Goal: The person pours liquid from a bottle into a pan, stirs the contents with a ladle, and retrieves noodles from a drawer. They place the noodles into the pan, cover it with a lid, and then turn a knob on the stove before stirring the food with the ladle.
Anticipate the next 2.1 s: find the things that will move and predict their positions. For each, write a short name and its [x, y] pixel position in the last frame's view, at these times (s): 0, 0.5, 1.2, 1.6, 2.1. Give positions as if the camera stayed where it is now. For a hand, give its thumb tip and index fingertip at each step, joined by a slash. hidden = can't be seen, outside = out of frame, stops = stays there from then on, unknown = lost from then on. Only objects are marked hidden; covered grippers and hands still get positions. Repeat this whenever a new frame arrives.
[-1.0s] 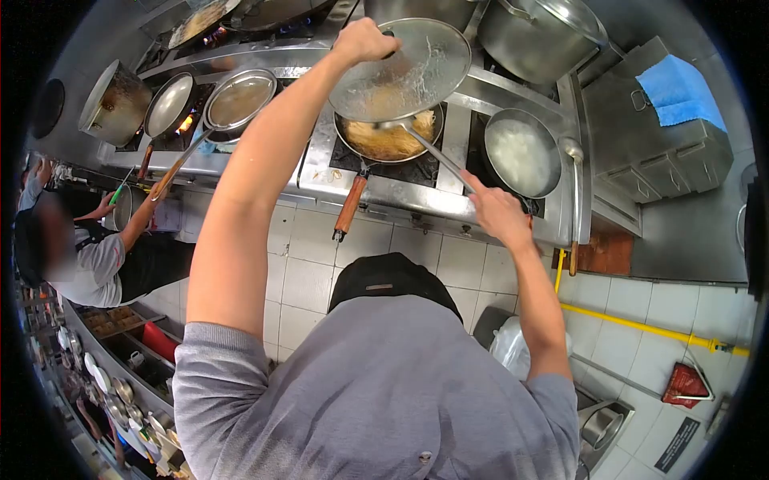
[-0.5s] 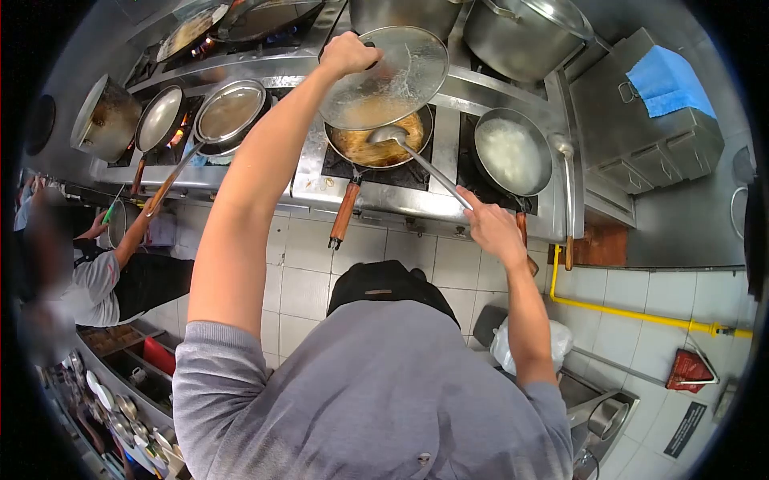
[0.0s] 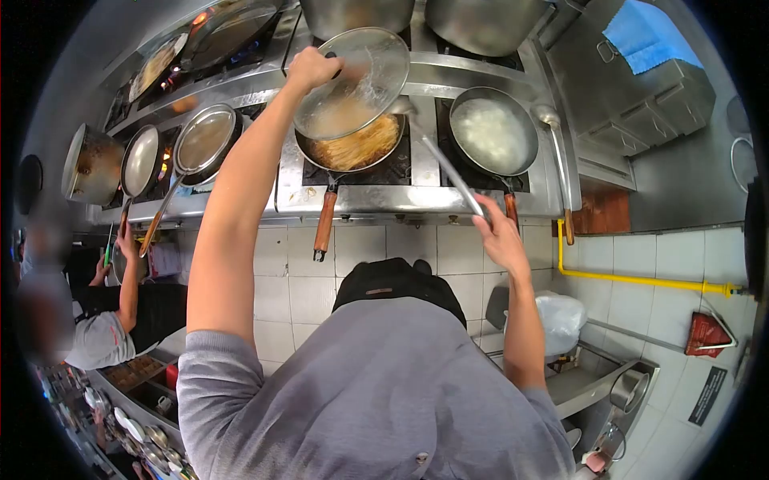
glass lid with black knob: [352, 83] [359, 123] [360, 122] [355, 125] [397, 177]
long metal ladle with wooden handle: [442, 162] [569, 167] [553, 166] [550, 180] [550, 180]
left hand: [340, 64]/[321, 71] [360, 107]/[342, 103] [363, 112]/[341, 97] [349, 116]/[347, 95] [425, 177]/[421, 168]
right hand: [478, 218]/[479, 198] [569, 209]/[578, 200] [559, 203]/[570, 198] [462, 345]/[472, 342] [419, 390]/[413, 388]

